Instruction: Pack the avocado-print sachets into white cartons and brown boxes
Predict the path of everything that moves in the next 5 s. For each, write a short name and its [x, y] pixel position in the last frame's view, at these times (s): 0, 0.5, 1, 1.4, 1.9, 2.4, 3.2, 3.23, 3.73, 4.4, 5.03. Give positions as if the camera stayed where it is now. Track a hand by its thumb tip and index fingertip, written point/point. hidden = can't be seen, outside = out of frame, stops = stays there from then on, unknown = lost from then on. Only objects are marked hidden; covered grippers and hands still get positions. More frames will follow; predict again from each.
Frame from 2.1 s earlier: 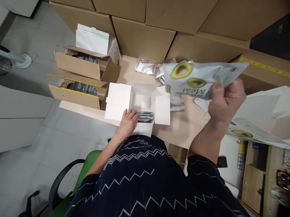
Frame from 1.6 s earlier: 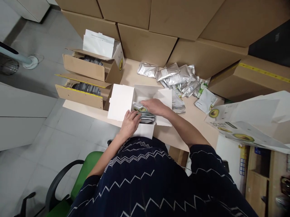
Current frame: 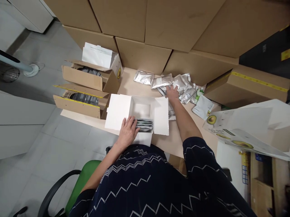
silver foil sachet: [169, 92] [179, 97] [153, 109] [141, 117] [143, 121] [144, 120] hidden hidden hidden hidden hidden
silver foil sachet: [162, 81] [162, 81] [162, 81] [162, 81] [162, 81] [162, 81] [160, 83] [160, 83] [174, 109] [175, 105] [143, 110]
right hand: [166, 94]/[167, 87] [181, 102]/[180, 95] [161, 112]/[157, 110] [143, 116]/[143, 119] [141, 119]/[144, 121] [143, 119]/[143, 121] [168, 87]/[166, 86] [168, 88]/[166, 87] [175, 115]/[171, 113] [177, 106]/[177, 105] [147, 109]/[143, 108]

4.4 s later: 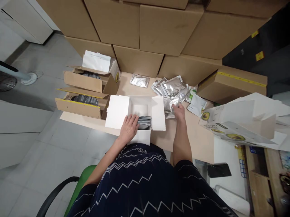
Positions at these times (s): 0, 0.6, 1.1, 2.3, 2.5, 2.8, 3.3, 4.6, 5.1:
silver foil sachet: [171, 104] [141, 107] [143, 117] hidden hidden hidden hidden hidden hidden
silver foil sachet: [140, 81] [140, 81] [140, 81] [139, 80] [140, 81] [154, 85] [170, 105] [140, 113] [144, 115]
left hand: [138, 124]/[138, 117] [138, 125]/[139, 117] [139, 124]/[138, 115] [141, 125]/[138, 116] [141, 125]/[138, 115] [140, 125]/[139, 115] [141, 125]/[139, 115] [141, 125]/[138, 115] [144, 123]/[138, 112]
right hand: [173, 104]/[172, 104] [145, 107]/[141, 106] [138, 113]/[138, 117] [146, 86]/[142, 83] [147, 86]/[143, 84] [164, 83]/[163, 85] [170, 107]/[173, 105] [139, 110]/[138, 113] [139, 112]/[139, 115]

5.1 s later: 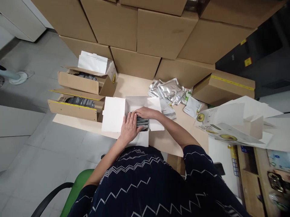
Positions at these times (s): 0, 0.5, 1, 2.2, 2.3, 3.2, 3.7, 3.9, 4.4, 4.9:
silver foil sachet: [170, 89] [170, 88] [172, 90] [183, 92] [185, 92] [137, 112] [141, 115] [141, 115] hidden hidden
right hand: [136, 114]/[136, 117] [163, 95]/[169, 85] [168, 100]/[167, 93] unknown

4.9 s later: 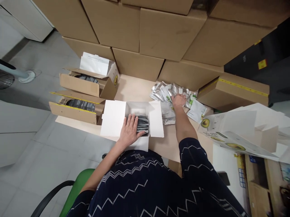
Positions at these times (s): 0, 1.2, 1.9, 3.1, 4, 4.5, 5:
silver foil sachet: [168, 113] [170, 115] [168, 116] [141, 110] [115, 118] [133, 116] [139, 118]
right hand: [173, 96]/[177, 96] [161, 117]/[166, 108] [175, 112]/[172, 108] [160, 97]/[157, 100] [145, 102]/[140, 104] [136, 112]/[136, 114] [135, 114]/[136, 115]

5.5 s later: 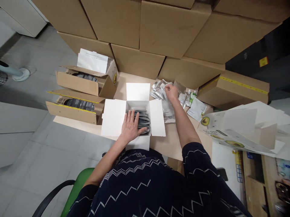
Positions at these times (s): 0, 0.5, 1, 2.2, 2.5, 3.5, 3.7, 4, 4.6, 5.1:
avocado-print sachet: [167, 90] [172, 91] [180, 77] [137, 108] [138, 112] hidden hidden hidden hidden hidden
silver foil sachet: hidden [160, 92] [160, 92] [160, 92] [160, 92] [158, 91] [164, 89] [169, 81] [136, 108] [136, 107]
right hand: [166, 88]/[164, 87] [172, 95]/[170, 94] [196, 81]/[195, 74] [141, 107]/[136, 108] [138, 113]/[136, 113] [161, 96]/[161, 92] [169, 92]/[168, 91] [185, 81]/[179, 80] [141, 108]/[138, 107] [138, 107]/[137, 108]

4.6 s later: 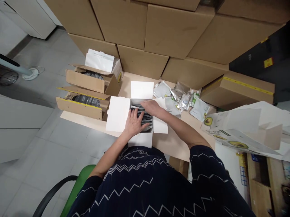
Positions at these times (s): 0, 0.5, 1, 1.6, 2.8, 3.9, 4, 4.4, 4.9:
avocado-print sachet: [162, 91] [162, 91] [162, 91] [162, 91] [184, 90] [137, 101] [137, 102] [138, 103] [138, 106]
right hand: [145, 106]/[141, 105] [142, 104]/[141, 106] [140, 105]/[140, 106] [156, 99]/[152, 96] [200, 97]/[197, 92] [140, 99]/[138, 100] [139, 99]/[137, 100] [139, 103]/[136, 100] [141, 105]/[140, 107]

